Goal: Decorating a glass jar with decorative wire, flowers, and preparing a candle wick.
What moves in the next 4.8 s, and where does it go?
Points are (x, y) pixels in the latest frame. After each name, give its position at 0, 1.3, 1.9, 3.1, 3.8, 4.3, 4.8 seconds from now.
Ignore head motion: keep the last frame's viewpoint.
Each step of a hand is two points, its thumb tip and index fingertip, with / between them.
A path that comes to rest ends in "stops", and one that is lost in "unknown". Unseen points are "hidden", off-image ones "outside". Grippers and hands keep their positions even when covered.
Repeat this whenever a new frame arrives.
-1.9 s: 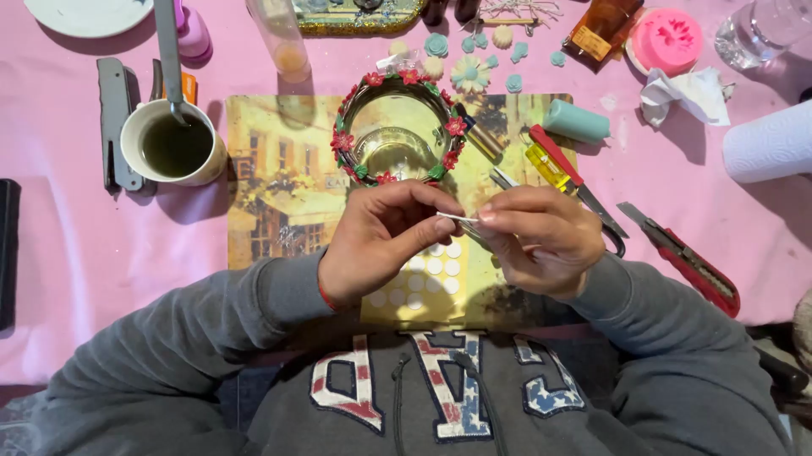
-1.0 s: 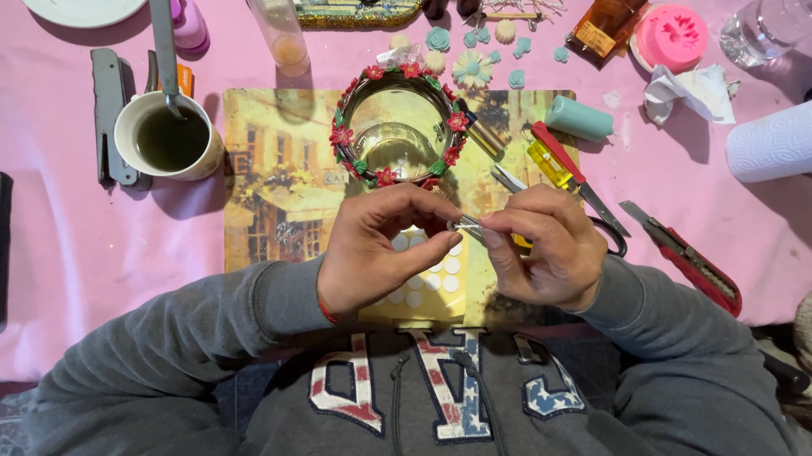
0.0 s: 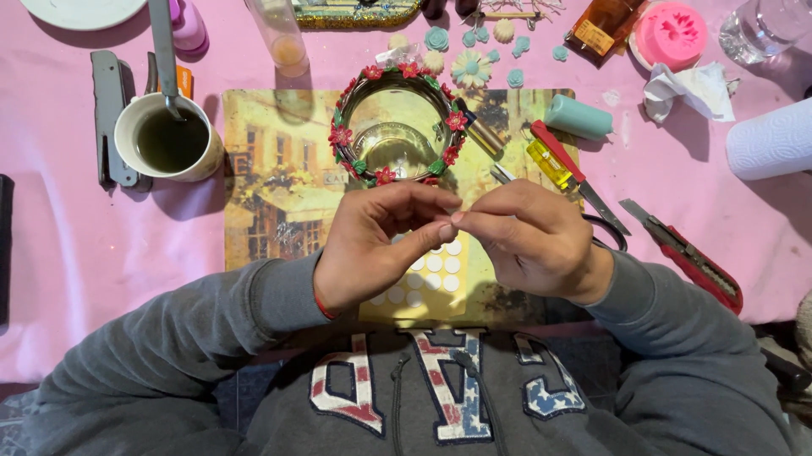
yellow-handled needle-nose pliers: (544, 277) (544, 277) (544, 277) (544, 277) (544, 277) (509, 247) (541, 269)
left hand: (451, 235)/(456, 205) (454, 243)/(448, 217) (453, 243)/(455, 228) (449, 242)/(453, 230) (452, 238)/(457, 222) stops
right hand: (468, 211)/(460, 222) (459, 238)/(458, 235) (459, 233)/(453, 225) (452, 234)/(451, 226) (452, 223)/(447, 222) (515, 277)/(521, 227) (536, 303)/(528, 284)

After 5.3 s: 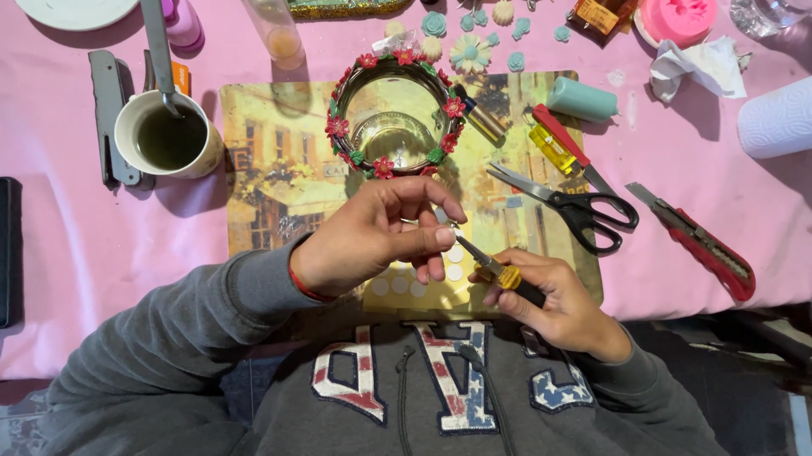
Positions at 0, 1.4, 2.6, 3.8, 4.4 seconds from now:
right hand: (494, 300)/(476, 290) (489, 299)/(477, 306) (494, 297)/(466, 303) (496, 300)/(467, 301) (494, 304)/(462, 277)

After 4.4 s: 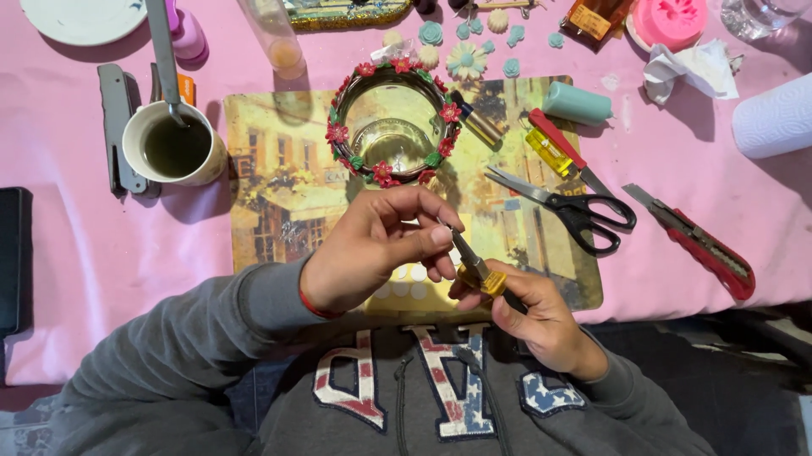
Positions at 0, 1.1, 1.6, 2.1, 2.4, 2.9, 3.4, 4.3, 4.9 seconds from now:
white candle wick with metal tab: (445, 225) (446, 226) (445, 220) (450, 223) (452, 229) (450, 229) (455, 251) hidden hidden
yellow-handled needle-nose pliers: (490, 280) (486, 282) (484, 273) (534, 264) (535, 237) (529, 225) (537, 214) stops
yellow sheet of white adhesive dots: (416, 276) (416, 276) (416, 276) (416, 276) (416, 276) (416, 276) (416, 276) (419, 254) (412, 247)
left hand: (443, 239)/(454, 229) (451, 240)/(458, 232) (448, 238)/(460, 225) (447, 233)/(460, 212) (445, 225)/(452, 204) (445, 226)/(451, 225) (458, 251)/(458, 256) (421, 277)/(417, 270) (442, 290)/(441, 282)
right hand: (492, 305)/(460, 279) (490, 302)/(459, 303) (491, 294)/(467, 302) (526, 291)/(533, 279) (532, 264)/(542, 249) (530, 253)/(541, 233) (452, 272)/(455, 250) (452, 230)/(453, 227) (420, 227)/(427, 222)

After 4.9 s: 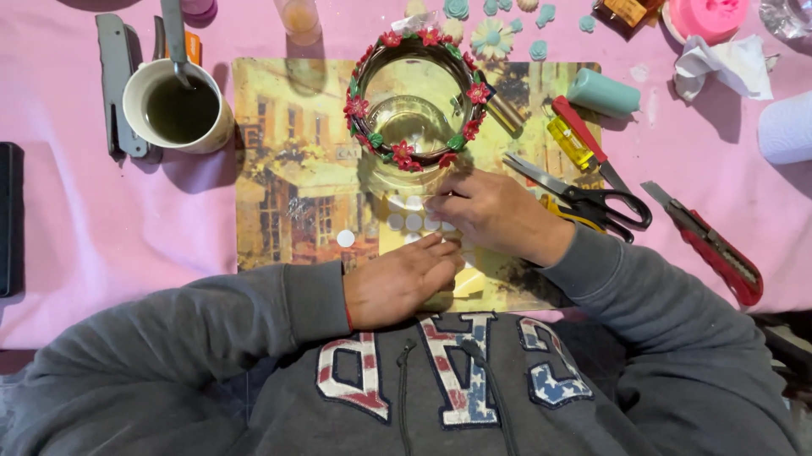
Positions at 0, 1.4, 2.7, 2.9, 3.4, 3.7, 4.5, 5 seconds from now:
yellow sheet of white adhesive dots: (425, 234) (431, 237) (441, 235) (450, 241) (450, 256) (450, 258) (446, 254) (443, 250)
white round adhesive dot: (345, 238) (350, 206) (304, 165) stops
left hand: (451, 280)/(448, 272) (334, 179)/(317, 161) (439, 236)/(435, 232) (436, 237)/(431, 237) (432, 267)/(436, 245) (429, 267)/(434, 247) (433, 264)/(434, 245) (442, 251)/(428, 240)
right hand: (429, 214)/(436, 209) (437, 211)/(441, 208) (448, 214)/(456, 180) (445, 205)/(448, 183) (458, 216)/(454, 205) (468, 216)/(455, 210) (459, 211)/(444, 200) (489, 200)/(496, 198)

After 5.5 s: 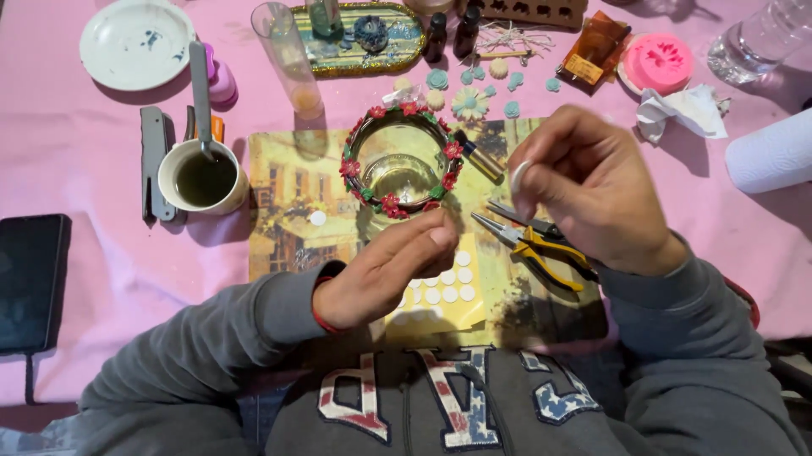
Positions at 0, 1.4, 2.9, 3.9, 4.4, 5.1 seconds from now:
white candle wick with metal tab: hidden (450, 244) (448, 239) (429, 225) stops
white round adhesive dot: (519, 179) (472, 250) (450, 244) (431, 224) stops
left hand: (442, 235)/(444, 259) (441, 247)/(447, 242) (443, 249)/(447, 246) (430, 226)/(434, 229) (428, 223)/(429, 224) (425, 220)/(426, 221)
right hand: (529, 181)/(538, 164) (477, 246)/(481, 246) (449, 243)/(457, 243) (455, 325)/(433, 235) (448, 299)/(438, 226) (449, 298)/(431, 218)

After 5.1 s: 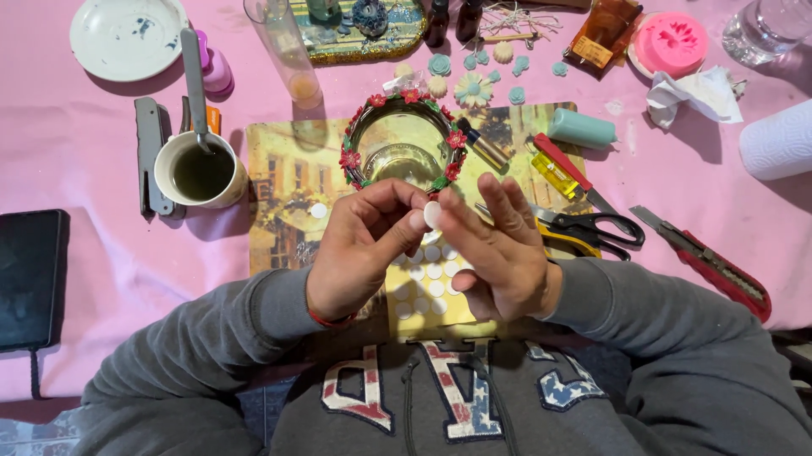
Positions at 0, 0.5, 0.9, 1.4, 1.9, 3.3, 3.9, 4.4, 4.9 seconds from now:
white candle wick with metal tab: (429, 218) (431, 217) (442, 222) (445, 226) (447, 208) (449, 257) (455, 249) (451, 256) (459, 262)
white round adhesive dot: (433, 214) (434, 216) (447, 218) (448, 225) (460, 201) (452, 232) (451, 238) (444, 242) (453, 240)
left hand: (428, 215)/(429, 216) (430, 216)/(431, 216) (444, 225)/(443, 223) (442, 217)/(445, 214) (420, 221)/(420, 209) (443, 236)/(437, 222) (455, 262)/(442, 233) (432, 247)/(439, 227) (446, 249)/(438, 244)
right hand: (453, 294)/(434, 213) (464, 291)/(440, 216) (442, 261)/(457, 201) (445, 241)/(446, 206) (472, 218)/(456, 186) (461, 246)/(461, 231) (463, 247)/(467, 238) (460, 251)/(461, 237) (467, 254)/(470, 244)

